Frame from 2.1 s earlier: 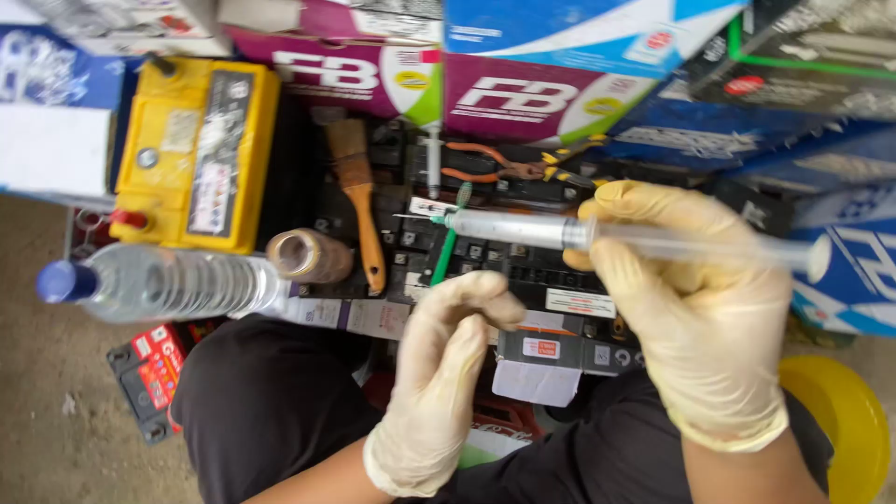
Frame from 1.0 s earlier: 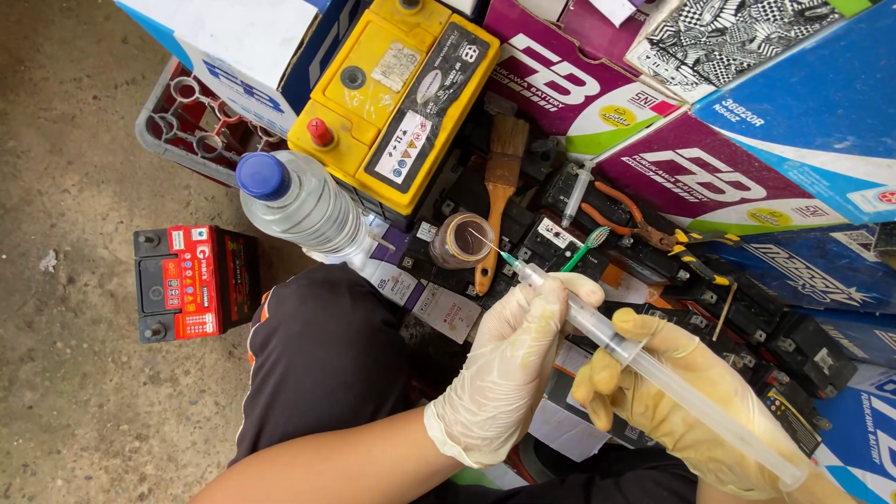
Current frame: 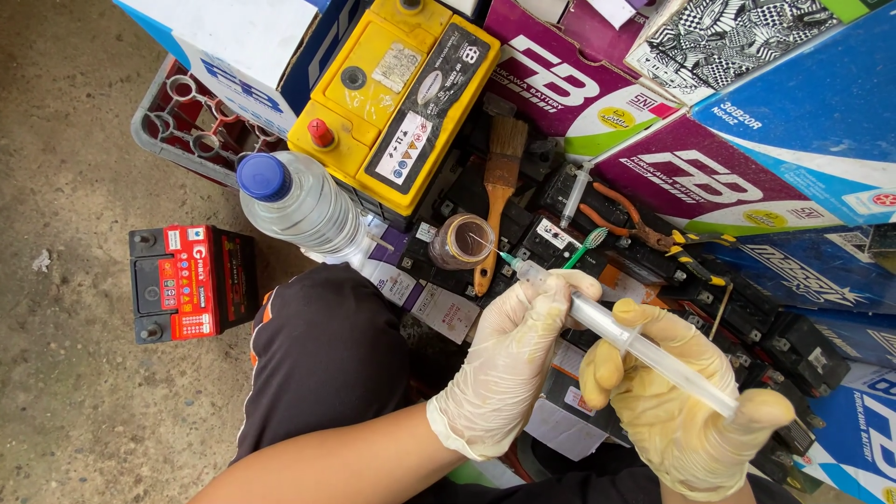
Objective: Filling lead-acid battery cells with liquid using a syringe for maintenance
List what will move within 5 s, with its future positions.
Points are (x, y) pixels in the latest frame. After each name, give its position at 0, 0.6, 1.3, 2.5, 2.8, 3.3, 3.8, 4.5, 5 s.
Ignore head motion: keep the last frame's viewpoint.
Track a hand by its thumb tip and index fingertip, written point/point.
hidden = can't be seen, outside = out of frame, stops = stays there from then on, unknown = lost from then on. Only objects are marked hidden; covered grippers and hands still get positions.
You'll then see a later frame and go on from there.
large clear syringe with needle: (599, 319) (581, 304) (604, 315) (830, 348) (794, 337) (777, 356) (765, 341) (764, 330) (769, 332)
left hand: (556, 281)/(596, 296) (556, 280)/(597, 292) (577, 277)/(623, 299) (726, 289)/(737, 274) (762, 366)/(790, 335) (719, 369)/(750, 350) (717, 366)/(749, 347) (720, 357)/(733, 343) (729, 361)/(733, 352)
right hand: (783, 405)/(617, 310) (678, 344)/(620, 308) (587, 390)/(631, 316) (821, 331)/(858, 302) (777, 334)/(804, 307) (826, 363)/(794, 324) (798, 350)/(793, 319) (812, 327)/(794, 302) (829, 327)/(800, 301)

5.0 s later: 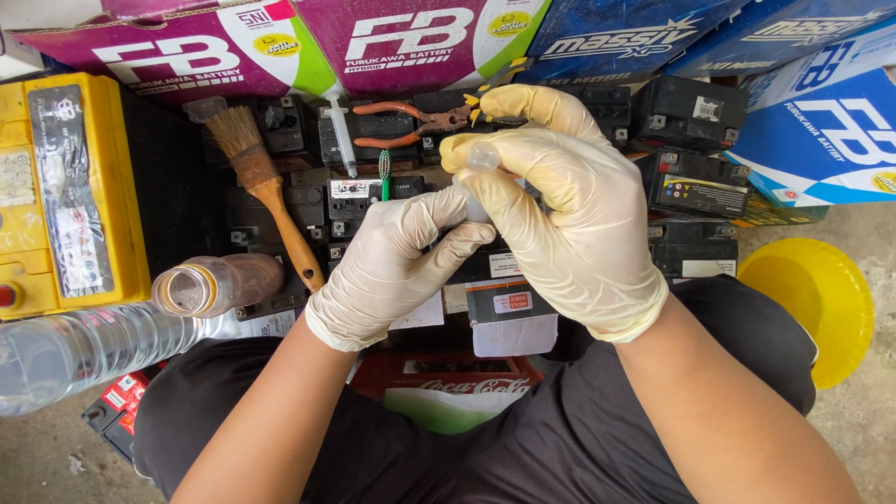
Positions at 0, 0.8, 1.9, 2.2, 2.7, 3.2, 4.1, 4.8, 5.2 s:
left hand: (487, 234)/(497, 217) (480, 233)/(490, 227) (483, 233)/(497, 223) (481, 232)/(495, 226) (447, 196)/(478, 197) (459, 170)/(512, 147) (463, 195)/(484, 229) (461, 187)/(476, 235) (407, 187)/(456, 153)
right hand: (475, 164)/(459, 145) (456, 170)/(449, 162) (457, 165)/(443, 154) (457, 166)/(445, 160) (460, 164)/(453, 159) (471, 165)/(442, 129) (479, 169)/(455, 159) (483, 154)/(470, 144) (485, 158)/(468, 152)

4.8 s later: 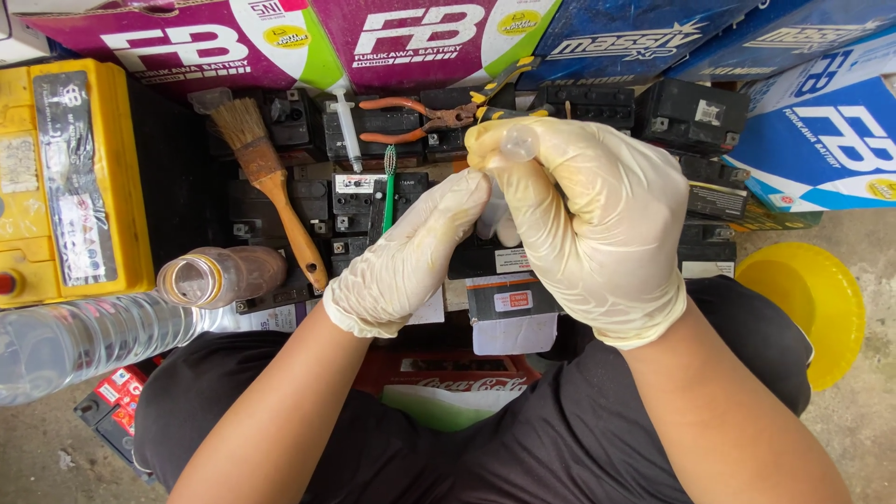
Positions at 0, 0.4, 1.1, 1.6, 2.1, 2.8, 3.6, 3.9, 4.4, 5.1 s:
left hand: (478, 182)/(489, 231) (424, 181)/(471, 149) (440, 195)/(466, 166) (443, 197)/(473, 166) (444, 200)/(466, 170) (445, 200)/(463, 170) (460, 190)/(495, 197) (489, 192)/(516, 122) (477, 206)/(504, 160) (475, 207)/(490, 162)
right hand: (508, 147)/(491, 138) (509, 152)/(489, 147) (521, 152)/(495, 152) (514, 158)/(497, 156) (515, 159)/(496, 159) (512, 167)/(495, 159) (504, 158)/(489, 155) (521, 159)/(501, 135) (525, 157)/(494, 145) (538, 113)/(504, 120)

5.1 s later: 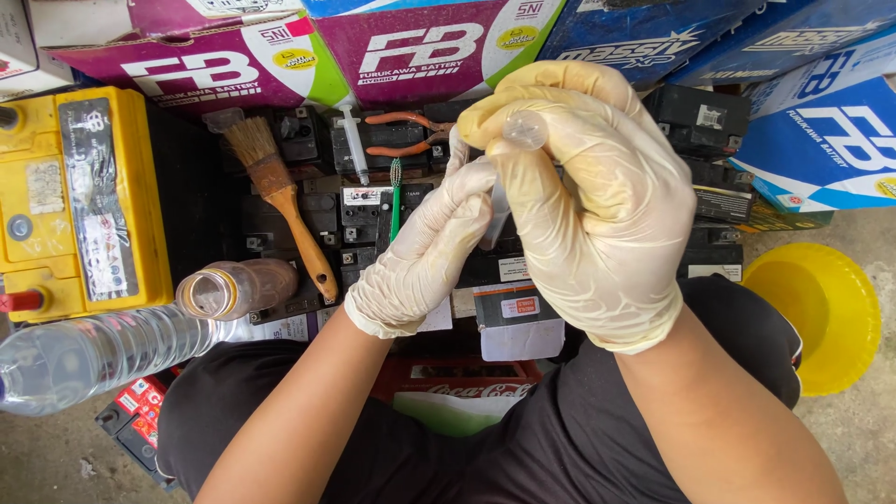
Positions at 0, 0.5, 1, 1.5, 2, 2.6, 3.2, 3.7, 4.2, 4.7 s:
large clear syringe with needle: (501, 185) (514, 201) (516, 200) (515, 200) (514, 200) (515, 200) stops
left hand: (474, 216)/(487, 173) (492, 218)/(522, 199) (487, 220)/(507, 184) (487, 221)/(507, 186) (487, 220)/(509, 188) (488, 223)/(502, 187) (486, 224)/(503, 183) (484, 224)/(499, 191) (490, 221)/(518, 177) (489, 220)/(510, 176)
right hand: (519, 132)/(492, 136) (529, 163)/(505, 165) (532, 157)/(500, 154) (528, 163)/(500, 157) (529, 167)/(501, 159) (528, 157)/(499, 156) (531, 172)/(495, 164) (529, 170)/(488, 162) (544, 144)/(504, 141) (538, 157)/(511, 159)

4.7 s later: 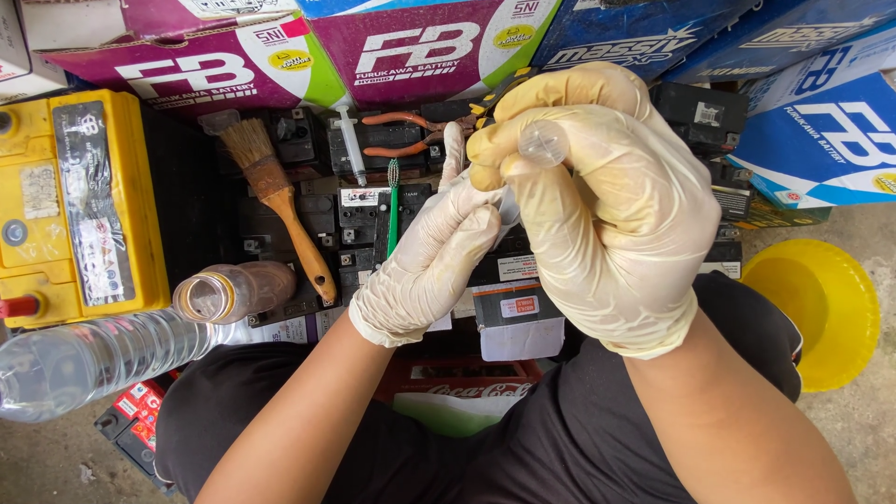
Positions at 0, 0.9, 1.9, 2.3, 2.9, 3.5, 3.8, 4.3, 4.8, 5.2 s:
large clear syringe with needle: (512, 193) (517, 198) (516, 199) (515, 200) (521, 202) (348, 317) (405, 487) (321, 500) (303, 467) (286, 430)
small open brownish bottle: (235, 291) (235, 291) (235, 291) (235, 291) (235, 291) (235, 291) (235, 291) (235, 291) (235, 291) (164, 347)
left hand: (485, 221)/(506, 176) (494, 220)/(526, 166) (491, 222)/(519, 169) (494, 220)/(528, 164) (493, 220)/(526, 207) (375, 352)/(432, 254) (411, 448)/(433, 416) (385, 446)/(375, 481) (211, 388)/(110, 360) (281, 313)/(165, 279)
right hand: (533, 157)/(506, 160) (537, 163)/(510, 164) (541, 151)/(494, 165) (538, 154)/(502, 170) (560, 162)/(506, 155) (586, 302)/(562, 119) outside/(367, 342) outside/(293, 483) outside/(277, 480) (311, 477)/(271, 419)

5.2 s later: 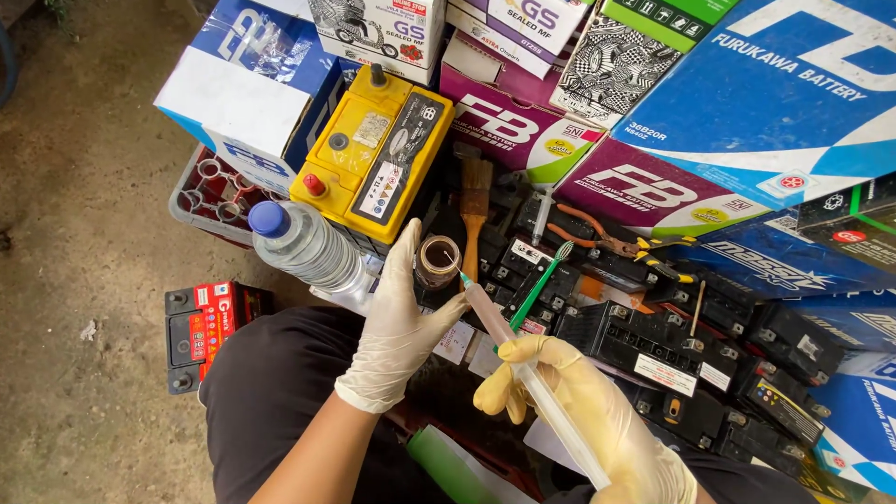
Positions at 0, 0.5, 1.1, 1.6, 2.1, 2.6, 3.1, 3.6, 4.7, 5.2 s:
large clear syringe with needle: (521, 364) (527, 370) (540, 379) (544, 374) (544, 372) (534, 390) (517, 387) (522, 376) stops
small open brownish bottle: (437, 265) (449, 279) (459, 288) stops
left hand: (466, 293)/(414, 223) (459, 287)/(451, 242) (465, 292)/(467, 252) (457, 297)/(470, 256) (460, 300)/(476, 261) (467, 307)/(481, 269) (466, 309)/(483, 274) (469, 307)/(483, 271) (468, 299)/(479, 264) (465, 302)/(479, 265)
right hand: (532, 405)/(503, 352) (614, 491)/(498, 341) (604, 495)/(506, 362) (626, 480)/(508, 358) (574, 473)/(506, 351) outside/(498, 392) outside/(481, 397) (520, 491)/(484, 376) (532, 486)/(493, 381) (533, 475)/(490, 378)

